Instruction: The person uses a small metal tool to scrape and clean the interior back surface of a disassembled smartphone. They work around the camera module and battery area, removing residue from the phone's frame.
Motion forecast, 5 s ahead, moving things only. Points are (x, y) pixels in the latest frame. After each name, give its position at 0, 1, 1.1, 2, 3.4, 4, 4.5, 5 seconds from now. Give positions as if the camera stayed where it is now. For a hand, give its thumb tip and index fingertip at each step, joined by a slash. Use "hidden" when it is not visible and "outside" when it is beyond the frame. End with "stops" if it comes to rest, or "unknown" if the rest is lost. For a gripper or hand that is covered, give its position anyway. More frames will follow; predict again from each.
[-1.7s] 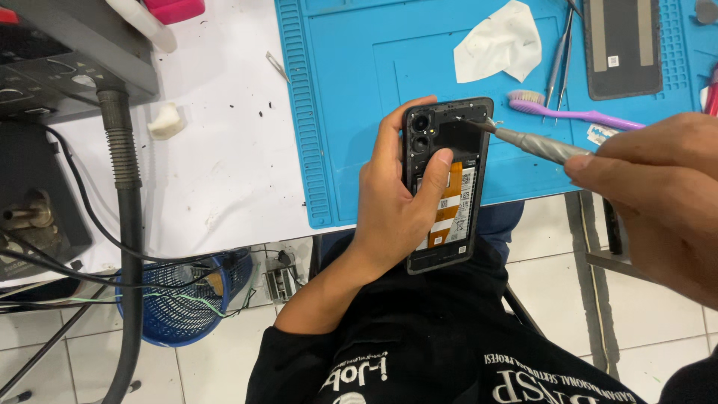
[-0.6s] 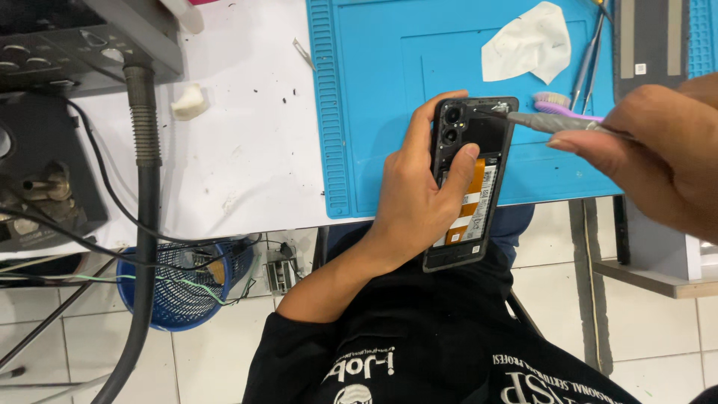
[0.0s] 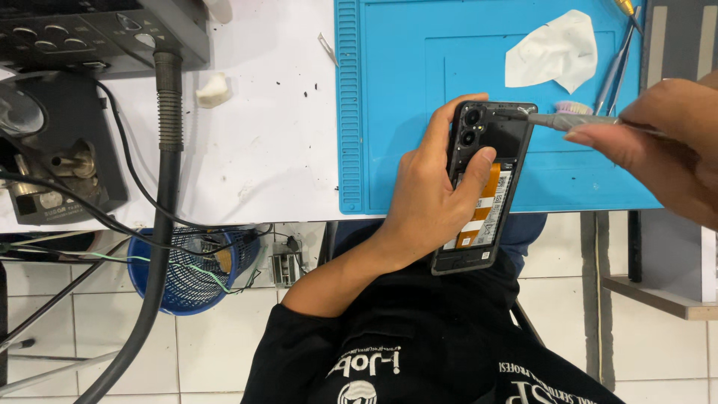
black smartphone with back cover removed: (484, 186) (491, 186) (491, 186) (542, 218) (499, 215) (498, 211) (504, 212) (508, 213)
silver precision screwdriver: (583, 123) (550, 135) (547, 138) (669, 196) (628, 228) (609, 225) (623, 208) (621, 208)
left hand: (488, 150)/(481, 105) (503, 147)/(488, 101) (503, 147)/(491, 102) (570, 186)/(579, 164) (521, 194)/(496, 198) (534, 206)/(511, 186) (505, 181)/(498, 127) (512, 191)/(497, 135)
right hand: (576, 164)/(627, 136) (625, 126)/(628, 200) (555, 141)/(632, 196) (676, 220)/(653, 188) (634, 257)/(628, 220) (614, 247)/(615, 207) (668, 236)/(656, 227) (651, 246)/(659, 202)

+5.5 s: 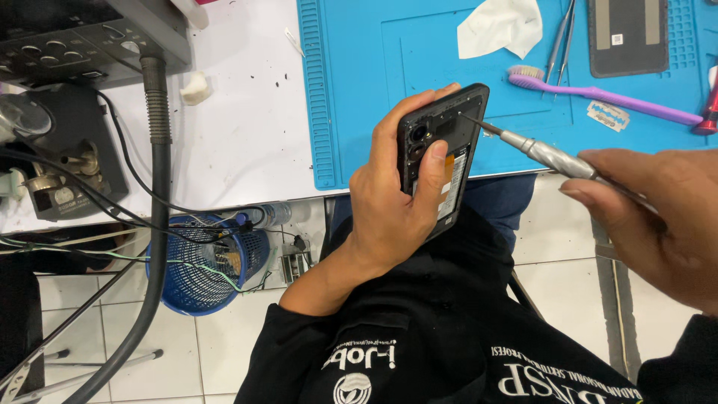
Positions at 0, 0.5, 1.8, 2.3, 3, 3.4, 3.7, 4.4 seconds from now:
black smartphone with back cover removed: (440, 164) (441, 167) (443, 170) (441, 172) (441, 177) (435, 174) (434, 174) (422, 180)
silver precision screwdriver: (555, 159) (559, 159) (543, 155) (538, 162) (524, 173) (531, 175) (524, 171) (536, 154)
left hand: (438, 144)/(429, 101) (441, 152)/(429, 106) (441, 165)/(431, 121) (441, 173)/(435, 136) (442, 178)/(436, 141) (434, 176)/(426, 138) (434, 175)/(427, 140) (417, 158)/(406, 113)
right hand: (568, 195)/(578, 189) (535, 228)/(583, 106) (558, 161)/(548, 180) (543, 160)/(530, 181) (519, 185)/(537, 176) (513, 186)/(533, 168) (515, 185)/(522, 167) (533, 171)/(531, 148)

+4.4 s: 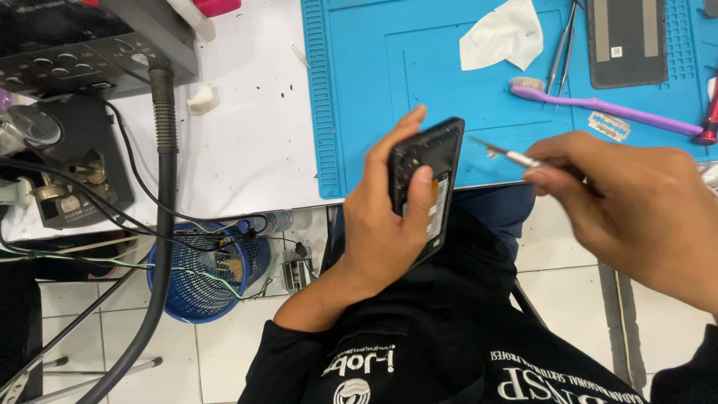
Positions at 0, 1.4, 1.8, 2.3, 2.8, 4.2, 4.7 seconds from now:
black smartphone with back cover removed: (427, 191) (456, 187) (463, 181) (456, 177) (441, 172) (458, 176) (460, 179)
silver precision screwdriver: (538, 166) (558, 182) (531, 197) (537, 209) (540, 207) (558, 163) (570, 170)
left hand: (422, 170)/(412, 126) (453, 168)/(394, 75) (478, 194)/(474, 162) (460, 185)/(458, 184) (445, 175)/(444, 180) (450, 177)/(477, 147) (449, 186)/(482, 159)
right hand: (536, 182)/(534, 160) (558, 201)/(541, 154) (553, 213)/(515, 181) (540, 219)/(510, 186) (544, 221)/(522, 186) (626, 189)/(588, 185) (569, 217)/(629, 238)

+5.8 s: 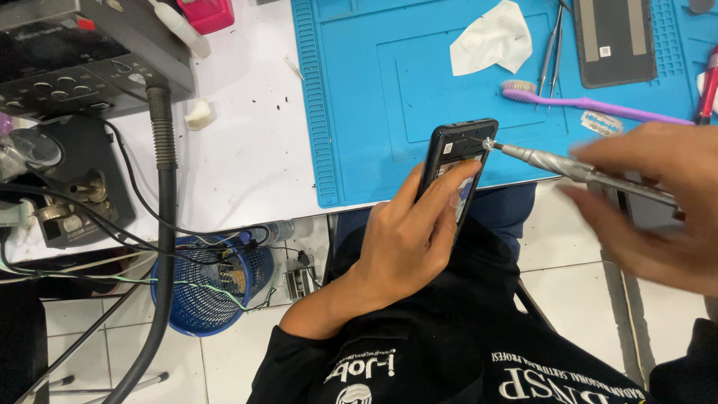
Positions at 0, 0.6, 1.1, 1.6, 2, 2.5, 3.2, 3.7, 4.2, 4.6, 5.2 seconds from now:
black smartphone with back cover removed: (455, 186) (455, 188) (440, 188) (454, 188) (431, 177) (429, 178) (444, 179) stops
silver precision screwdriver: (561, 166) (558, 166) (566, 154) (544, 183) (558, 180) (549, 191) (557, 157) (566, 162) (568, 160) (561, 166) (554, 161)
left hand: (443, 199)/(473, 165) (445, 197)/(472, 163) (455, 190)/(458, 154) (462, 199)/(462, 194) (441, 184)/(445, 179) (438, 182)/(441, 180) (440, 184)/(460, 154) (437, 186)/(463, 160) stops
right hand: (567, 196)/(566, 156) (542, 206)/(555, 137) (571, 178)/(570, 143) (538, 169)/(543, 193) (568, 173)/(564, 186) (557, 212)/(550, 177) (596, 184)/(583, 167) (551, 222)/(618, 225) (589, 180)/(595, 181) (554, 205)/(578, 176) (551, 196)/(566, 154)

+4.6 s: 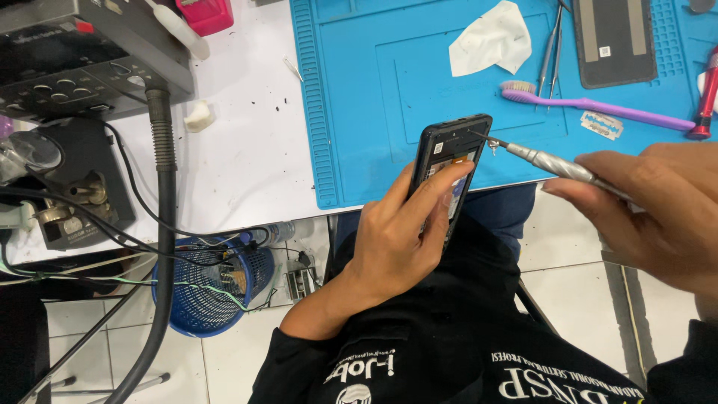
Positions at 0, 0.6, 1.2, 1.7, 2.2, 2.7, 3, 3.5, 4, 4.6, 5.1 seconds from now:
black smartphone with back cover removed: (447, 183) (443, 182) (460, 195) (435, 183) (432, 182) (451, 185) (456, 184) stops
silver precision screwdriver: (561, 167) (553, 163) (544, 200) (543, 196) (544, 196) (552, 183) (545, 179) (571, 192) (569, 186) (557, 181) (555, 181)
left hand: (440, 191)/(466, 166) (435, 190)/(463, 162) (465, 209)/(474, 183) (445, 190)/(444, 191) (441, 190)/(441, 189) (447, 189)/(463, 155) (449, 189)/(472, 159) (443, 198)/(476, 165) (446, 201)/(480, 168) (444, 210)/(479, 168) (447, 204)/(475, 166)
right hand: (554, 207)/(577, 178) (550, 197)/(566, 156) (547, 212)/(539, 185) (555, 216)/(543, 190) (564, 220)/(547, 189) (607, 215)/(583, 201) (594, 206)/(564, 194) (552, 263)/(605, 151) (567, 231)/(582, 195) (551, 214)/(572, 180) (536, 217)/(561, 170)

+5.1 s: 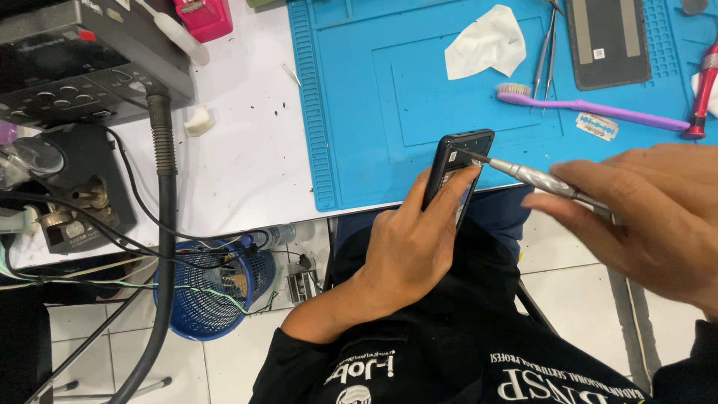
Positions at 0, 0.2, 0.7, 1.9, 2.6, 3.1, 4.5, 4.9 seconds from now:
black smartphone with back cover removed: (453, 189) (454, 190) (454, 192) (445, 190) (436, 187) (434, 187) (445, 181) (450, 184)
silver precision screwdriver: (550, 183) (549, 177) (542, 181) (545, 193) (540, 198) (545, 197) (531, 196) (548, 191)
left hand: (444, 207)/(471, 168) (448, 207)/(474, 169) (447, 209)/(474, 170) (459, 200)/(457, 178) (439, 193)/(446, 188) (440, 193)/(444, 189) (441, 189)/(460, 161) (435, 195)/(461, 166)
right hand: (531, 219)/(555, 172) (544, 208)/(559, 170) (531, 205)/(550, 171) (551, 213)/(538, 188) (557, 219)/(542, 191) (565, 223)/(545, 188) (541, 227)/(546, 189) (566, 214)/(576, 199)

